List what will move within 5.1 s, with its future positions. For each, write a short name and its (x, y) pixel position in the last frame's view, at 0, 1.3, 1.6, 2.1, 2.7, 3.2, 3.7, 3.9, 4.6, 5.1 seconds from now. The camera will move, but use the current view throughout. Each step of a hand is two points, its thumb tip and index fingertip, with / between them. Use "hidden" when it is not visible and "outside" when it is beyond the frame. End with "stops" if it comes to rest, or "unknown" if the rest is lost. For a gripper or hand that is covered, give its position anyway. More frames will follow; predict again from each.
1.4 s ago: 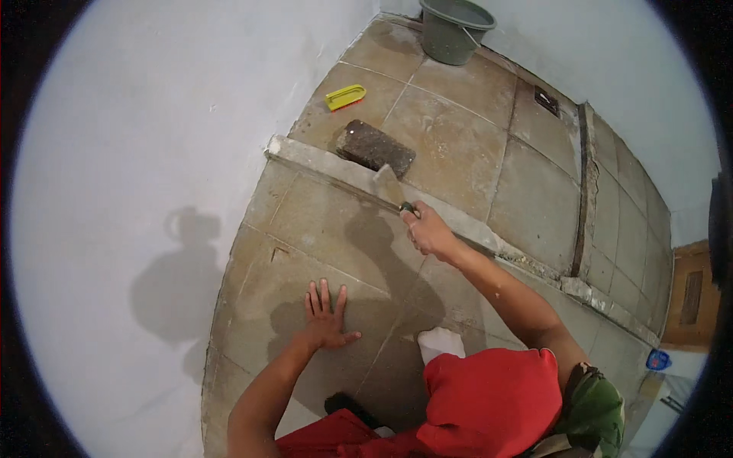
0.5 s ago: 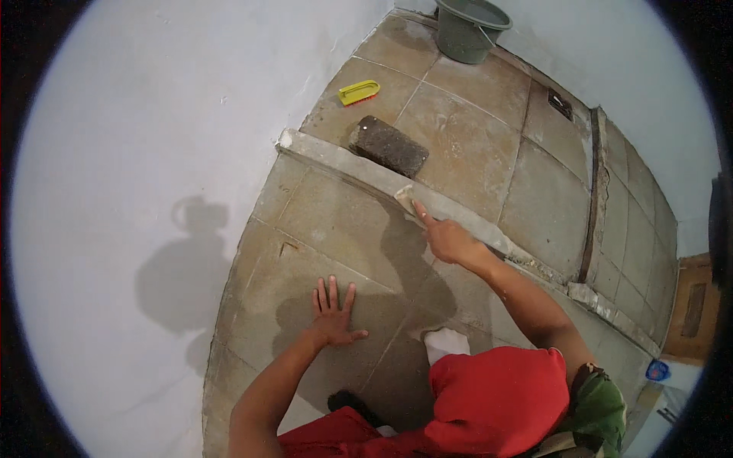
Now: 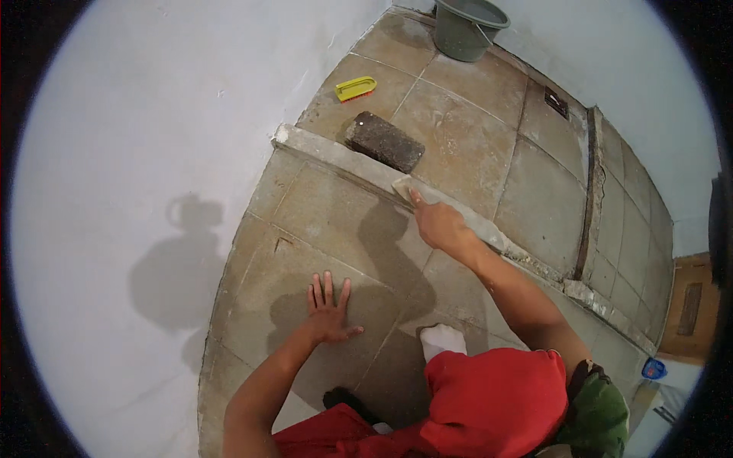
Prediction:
metal putty knife with black handle: (409, 192) (430, 213) (465, 233) (471, 232) (476, 224) (474, 222) (472, 220) (470, 221) (480, 226) (475, 222)
right hand: (421, 216)/(419, 188) (445, 247)/(442, 212) (472, 261)/(473, 228) (480, 260)/(478, 227) (487, 257)/(483, 219) (493, 255)/(481, 216) (490, 252)/(476, 215) (489, 253)/(477, 216) (495, 262)/(487, 223) (490, 259)/(484, 220)

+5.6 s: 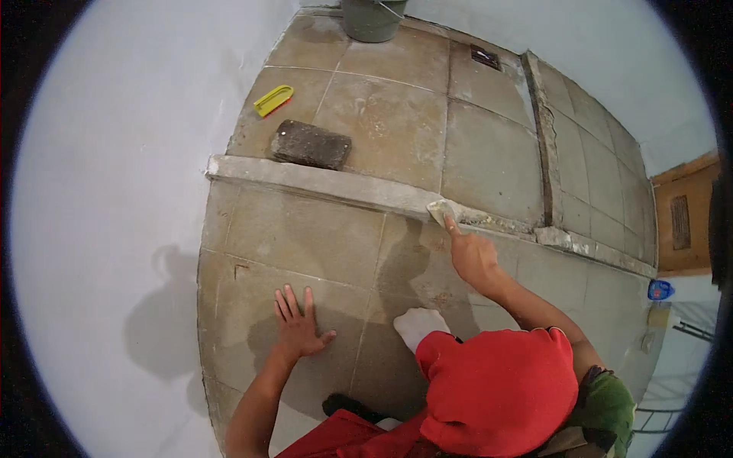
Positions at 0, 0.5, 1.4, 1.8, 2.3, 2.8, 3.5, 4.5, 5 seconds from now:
left hand: (336, 329)/(306, 287) (354, 321)/(330, 274) (346, 331)/(334, 283) unknown
right hand: (460, 250)/(450, 214) (458, 257)/(454, 221) (446, 245)/(444, 210) (453, 242)/(450, 207) (463, 257)/(460, 220) (461, 253)/(457, 217) (462, 254)/(457, 218) (458, 245)/(455, 222) (456, 239)/(449, 221)

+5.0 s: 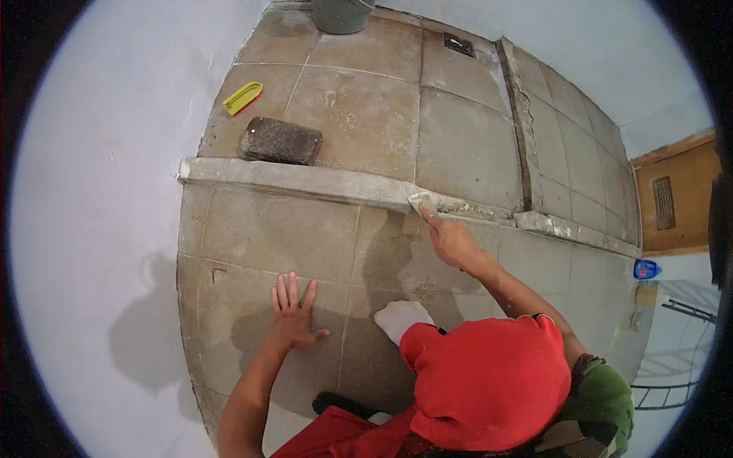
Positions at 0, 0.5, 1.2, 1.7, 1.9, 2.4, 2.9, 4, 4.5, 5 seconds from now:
right hand: (434, 227)/(426, 208) (442, 230)/(435, 205) (444, 230)/(436, 203) (446, 234)/(437, 206) (445, 233)/(436, 202) (442, 230)/(431, 203) (438, 231)/(431, 203) (424, 222)/(421, 198) stops

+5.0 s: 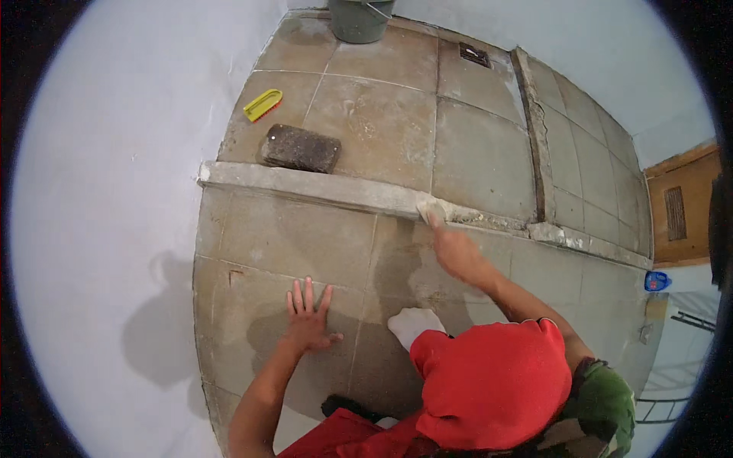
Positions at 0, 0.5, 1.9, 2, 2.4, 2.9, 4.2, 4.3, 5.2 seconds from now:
metal putty knife with black handle: (432, 215) (427, 197) (435, 220) (430, 204) (435, 217) (423, 202) (375, 192) (375, 184) (376, 287)
right hand: (440, 235)/(436, 205) (435, 224)/(432, 196) (445, 237)/(439, 211) (444, 232)/(439, 208) (449, 237)/(440, 208) (438, 232)/(430, 207) (395, 220)/(383, 188) (395, 214)/(382, 182) (402, 302)/(385, 274)

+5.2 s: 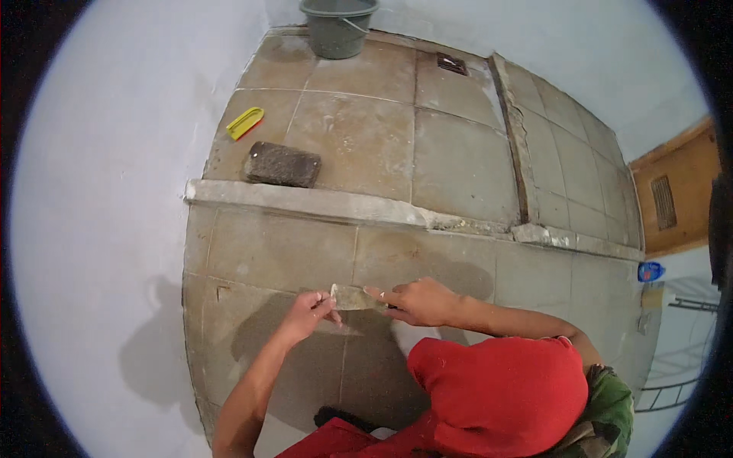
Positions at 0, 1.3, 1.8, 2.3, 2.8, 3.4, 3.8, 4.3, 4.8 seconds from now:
metal putty knife with black handle: (361, 298) (424, 179) (424, 172) (418, 166) (420, 146) (362, 155) (356, 148) (404, 145) (395, 170)
left hand: (330, 292)/(334, 300) (332, 327)/(329, 280) unknown
right hand: (388, 311)/(369, 284) (425, 194)/(424, 190) (425, 188)/(426, 188) (423, 177)/(423, 177) (419, 161)/(420, 162) (371, 168)/(370, 169) (360, 163)/(361, 165) (404, 162)/(406, 161) (407, 185)/(407, 182)

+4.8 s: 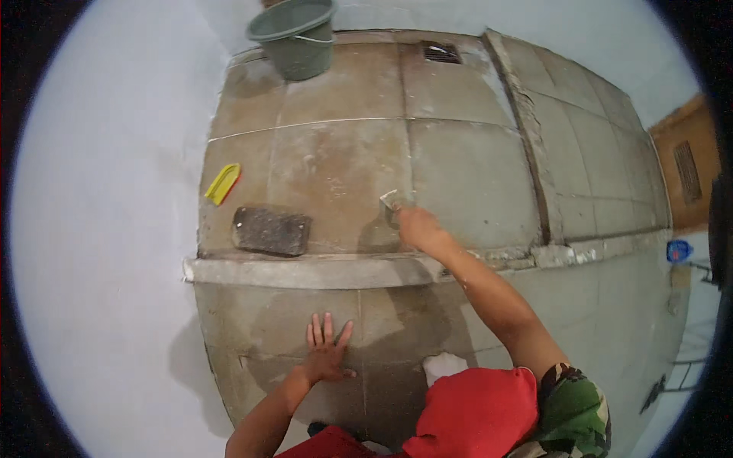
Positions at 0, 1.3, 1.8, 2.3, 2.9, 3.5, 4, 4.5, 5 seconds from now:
metal putty knife with black handle: (393, 203) (505, 247) (527, 244) (523, 227) (487, 184) (539, 212) (573, 221) (605, 236) (580, 265)
right hand: (408, 219)/(409, 213) (509, 256)/(504, 242) (530, 251)/(530, 241) (526, 239)/(529, 221) (490, 205)/(491, 191) (533, 215)/(541, 206) (570, 228)/(571, 225) (595, 244)/(598, 240) (572, 278)/(576, 271)

